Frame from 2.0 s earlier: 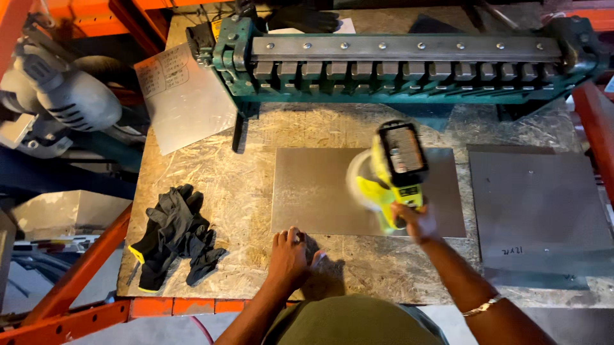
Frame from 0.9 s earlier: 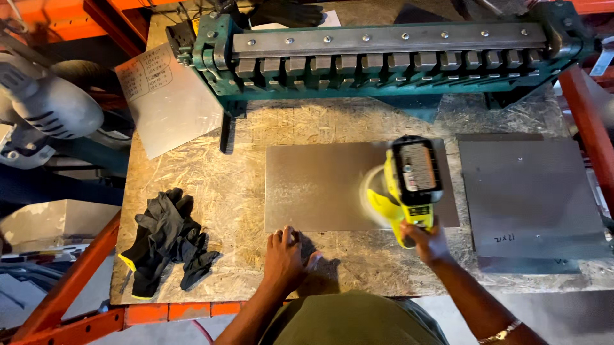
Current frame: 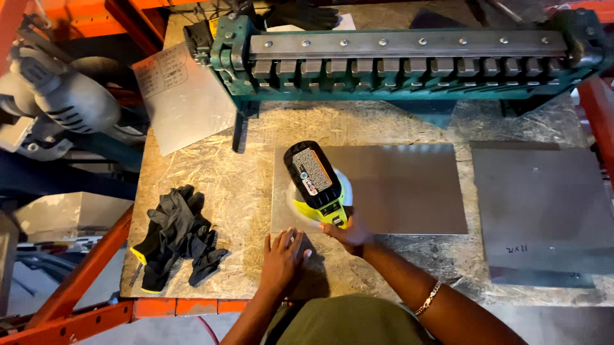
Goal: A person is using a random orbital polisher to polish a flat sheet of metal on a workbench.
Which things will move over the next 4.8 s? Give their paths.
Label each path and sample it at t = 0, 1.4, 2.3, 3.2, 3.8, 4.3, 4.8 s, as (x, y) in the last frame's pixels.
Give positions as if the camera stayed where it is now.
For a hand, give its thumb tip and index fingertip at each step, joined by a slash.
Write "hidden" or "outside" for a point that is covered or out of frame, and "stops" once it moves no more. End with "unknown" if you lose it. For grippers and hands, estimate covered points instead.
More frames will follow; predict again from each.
yellow-green cordless orbital polisher: (318, 187) (289, 191) (270, 177) (303, 197) (355, 192) (312, 189) (271, 188)
left hand: (308, 251)/(299, 232) (274, 218)/(272, 221) (255, 196)/(258, 205) (287, 224)/(286, 231) (349, 218)/(345, 223) (299, 216)/(298, 224) (264, 215)/(266, 222)
right hand: (320, 225)/(318, 213) (408, 217)/(420, 186) (404, 208)/(418, 177) (403, 206)/(417, 176) (412, 199)/(416, 173) stops

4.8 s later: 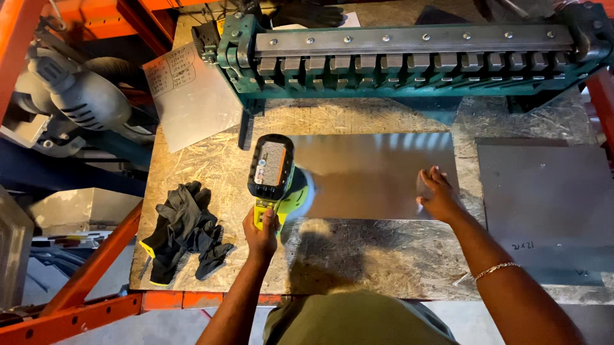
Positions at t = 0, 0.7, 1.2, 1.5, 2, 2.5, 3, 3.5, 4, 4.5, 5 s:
yellow-green cordless orbital polisher: (277, 182) (314, 176) (364, 178) (360, 176) (298, 174) (272, 174) (294, 171) (349, 168) (364, 164) (301, 151) (272, 143)
left hand: (270, 209)/(272, 216) (308, 202)/(307, 213) (363, 209)/(357, 212) (356, 205)/(353, 206) (288, 200)/(287, 204) (269, 198)/(270, 208) (290, 197)/(290, 207) (352, 198)/(347, 201) (365, 192)/(358, 191) (301, 173)/(299, 179) (278, 162)/(278, 171)

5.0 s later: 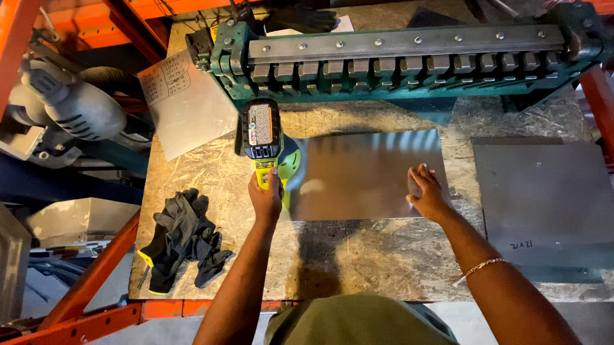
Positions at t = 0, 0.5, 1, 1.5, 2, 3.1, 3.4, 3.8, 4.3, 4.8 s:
yellow-green cordless orbital polisher: (268, 149) (302, 157) (351, 165) (344, 180) (282, 184) (317, 173) (347, 166) (359, 169) (347, 173) (376, 179)
left hand: (274, 168)/(275, 177) (302, 181)/(299, 188) (357, 194)/(351, 197) (348, 209)/(341, 211) (278, 211)/(276, 217) (322, 201)/(319, 205) (353, 196)/(347, 198) (353, 206)/(354, 202) (287, 211)/(281, 192) (288, 211)/(281, 191)
right hand: (408, 198)/(410, 169) (406, 197)/(407, 169) (406, 197)/(406, 168) (405, 196)/(407, 168) (405, 198)/(407, 170) (404, 198)/(406, 169) (402, 192)/(404, 172) (364, 188)/(368, 186) (358, 192)/(365, 210) (391, 198)/(397, 211)

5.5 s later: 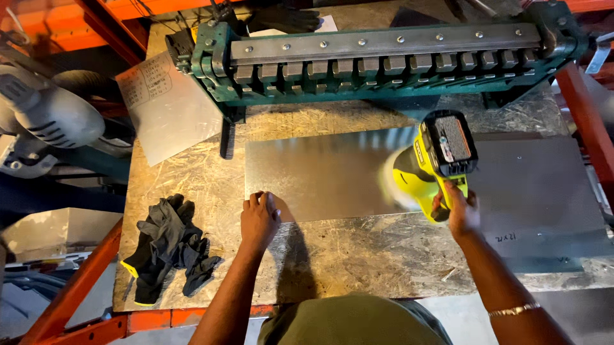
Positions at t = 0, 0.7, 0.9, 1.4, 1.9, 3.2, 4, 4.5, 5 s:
yellow-green cordless orbital polisher: (434, 166) (385, 182) (356, 179) (309, 192) (365, 182) (424, 183) (431, 144) (376, 145) (289, 146)
left hand: (278, 214)/(268, 196) (276, 215)/(269, 195) (269, 214)/(269, 195) (271, 223)/(266, 194) (269, 222)/(266, 195) (289, 229)/(265, 205) stops
right hand: (445, 179)/(436, 200) (398, 203)/(400, 213) (371, 198)/(373, 211) (327, 209)/(336, 226) (389, 203)/(392, 204) (442, 199)/(433, 220) (430, 155)/(425, 173) (375, 157)/(379, 171) (290, 159)/(300, 175)

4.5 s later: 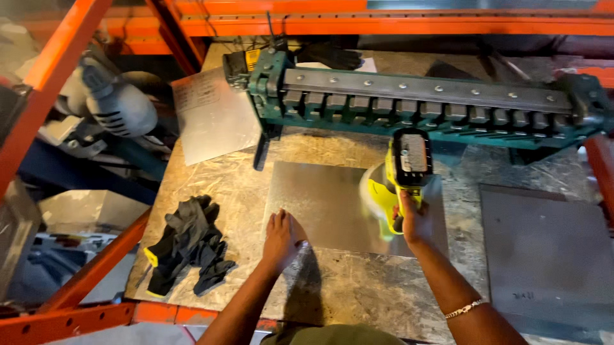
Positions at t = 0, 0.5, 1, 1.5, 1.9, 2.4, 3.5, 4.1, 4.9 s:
yellow-green cordless orbital polisher: (401, 179) (321, 167) (284, 163) (332, 177) (408, 182) (465, 188) (325, 184) (282, 184) (369, 180)
left hand: (304, 245)/(287, 216) (306, 247)/(288, 217) (304, 245)/(288, 218) (304, 246)/(291, 227) (303, 245)/(290, 226) (306, 244)/(291, 221) (304, 249)/(294, 234) stops
right hand: (400, 191)/(400, 205) (320, 179)/(327, 195) (286, 177)/(295, 195) (343, 193)/(350, 200) (422, 193)/(424, 203) (475, 203)/(466, 214) (334, 194)/(343, 209) (290, 196)/(298, 211) (371, 196)/(381, 202)

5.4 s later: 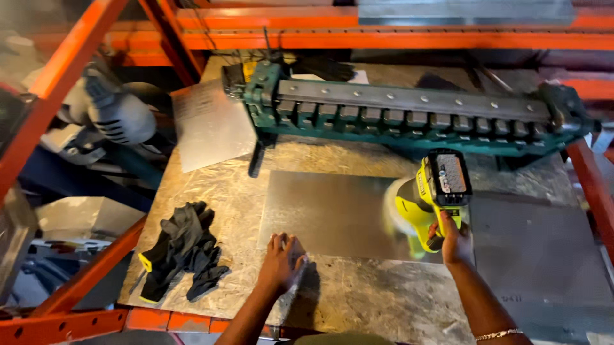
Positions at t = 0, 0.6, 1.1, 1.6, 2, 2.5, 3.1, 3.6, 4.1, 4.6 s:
yellow-green cordless orbital polisher: (434, 198) (418, 212) (357, 197) (307, 200) (296, 198) (293, 200) (287, 201) (279, 203) (282, 203) (273, 200)
left hand: (304, 257)/(294, 236) (305, 257)/(290, 234) (304, 260)/(289, 235) (285, 253)/(270, 228) (284, 249)/(263, 220) (282, 239)/(277, 228) (291, 220)/(292, 221) (291, 234)/(282, 222) (290, 234)/(284, 230) (277, 230)/(276, 228)
right hand: (443, 214)/(435, 229) (431, 233)/(426, 245) (366, 211)/(365, 228) (312, 215)/(318, 228) (300, 211)/(303, 232) (295, 221)/(298, 230) (320, 217)/(310, 221) (384, 237)/(393, 213) stops

